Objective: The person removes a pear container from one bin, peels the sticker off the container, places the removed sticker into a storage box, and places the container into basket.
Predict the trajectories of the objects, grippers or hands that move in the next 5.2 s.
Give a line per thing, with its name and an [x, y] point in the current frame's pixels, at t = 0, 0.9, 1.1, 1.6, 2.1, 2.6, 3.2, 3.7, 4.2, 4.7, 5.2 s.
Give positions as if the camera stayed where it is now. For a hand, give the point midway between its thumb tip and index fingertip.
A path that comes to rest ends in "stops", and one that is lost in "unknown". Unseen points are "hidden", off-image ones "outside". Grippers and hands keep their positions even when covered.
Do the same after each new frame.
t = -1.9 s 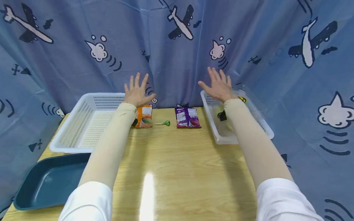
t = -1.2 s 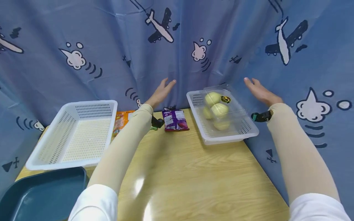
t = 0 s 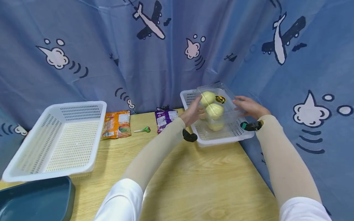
clear plastic container of pears: [218, 105] [207, 99] [196, 102] [172, 114] [156, 125] [151, 136] [148, 147] stops
black and yellow oval sticker: [221, 99] [211, 92] [200, 96] [177, 107] [158, 118] [152, 130] [148, 141] stops
left hand: [206, 97] [182, 93] [172, 99] [146, 115] [131, 121] [129, 142] [129, 155] [130, 158] [129, 158] [122, 150] [123, 152]
right hand: [239, 99] [230, 88] [218, 89] [192, 97] [174, 106] [165, 116] [160, 126] [159, 127] [159, 126] [163, 121] [160, 136]

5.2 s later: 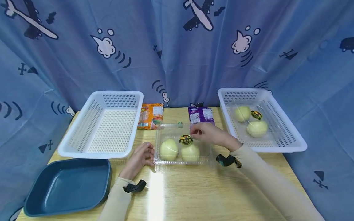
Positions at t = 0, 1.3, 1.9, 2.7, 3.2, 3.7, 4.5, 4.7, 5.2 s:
left hand: [158, 146] [162, 153] stops
right hand: [197, 136] [198, 144] [197, 142] [196, 141] [196, 141] [196, 142] [198, 139] stops

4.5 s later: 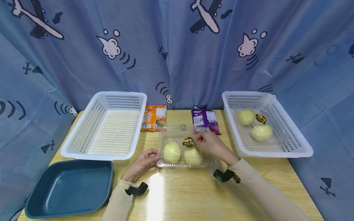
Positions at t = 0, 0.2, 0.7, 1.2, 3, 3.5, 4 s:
black and yellow oval sticker: [189, 142] [189, 142] [189, 141] [187, 134] [102, 143] [84, 169] [87, 189]
right hand: [202, 142] [201, 142] [201, 141] [201, 134] [120, 140] [100, 163] [99, 181]

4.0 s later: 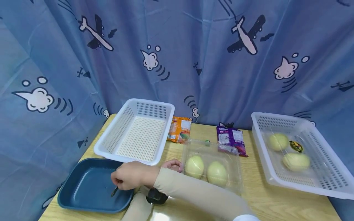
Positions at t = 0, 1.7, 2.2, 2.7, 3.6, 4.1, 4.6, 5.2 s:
clear plastic container of pears: hidden hidden hidden [210, 158] [211, 165] [211, 165] [210, 163] [211, 167]
black and yellow oval sticker: [114, 191] [123, 199] stops
right hand: [125, 185] [124, 189] [135, 181] [172, 163] [217, 148] [223, 141] [226, 148] [231, 155]

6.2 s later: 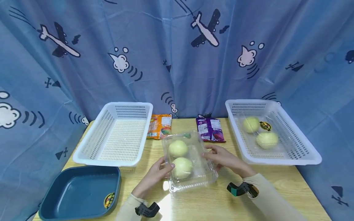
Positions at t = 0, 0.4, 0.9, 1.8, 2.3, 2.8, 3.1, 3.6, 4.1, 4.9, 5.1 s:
clear plastic container of pears: [189, 161] [183, 149] [162, 133] [128, 114] [120, 116] [119, 124] [119, 128] [122, 130] stops
left hand: [177, 159] [169, 147] [152, 132] [118, 111] [110, 113] [109, 118] [110, 121] [111, 126] [112, 126] [114, 122] [116, 118]
right hand: [208, 150] [205, 140] [185, 125] [154, 108] [139, 109] [133, 120] [133, 123] [135, 126] [135, 124] [136, 125] [138, 122]

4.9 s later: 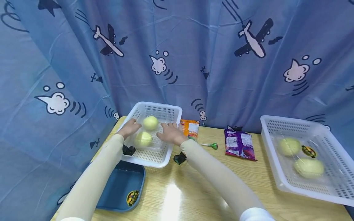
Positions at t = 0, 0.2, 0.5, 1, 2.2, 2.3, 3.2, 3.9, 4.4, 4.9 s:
clear plastic container of pears: [304, 157] [304, 157] [304, 157] [304, 157] [304, 157] [304, 157] [304, 157] [306, 156] [305, 156] [313, 142]
left hand: [145, 122] [147, 118] [155, 115] [184, 123] [238, 137] [245, 135] [294, 143] [320, 152] [326, 159] [314, 144]
right hand: [165, 128] [168, 125] [178, 123] [202, 137] [270, 152] [284, 151] [352, 151] [336, 159] [337, 163] [349, 150]

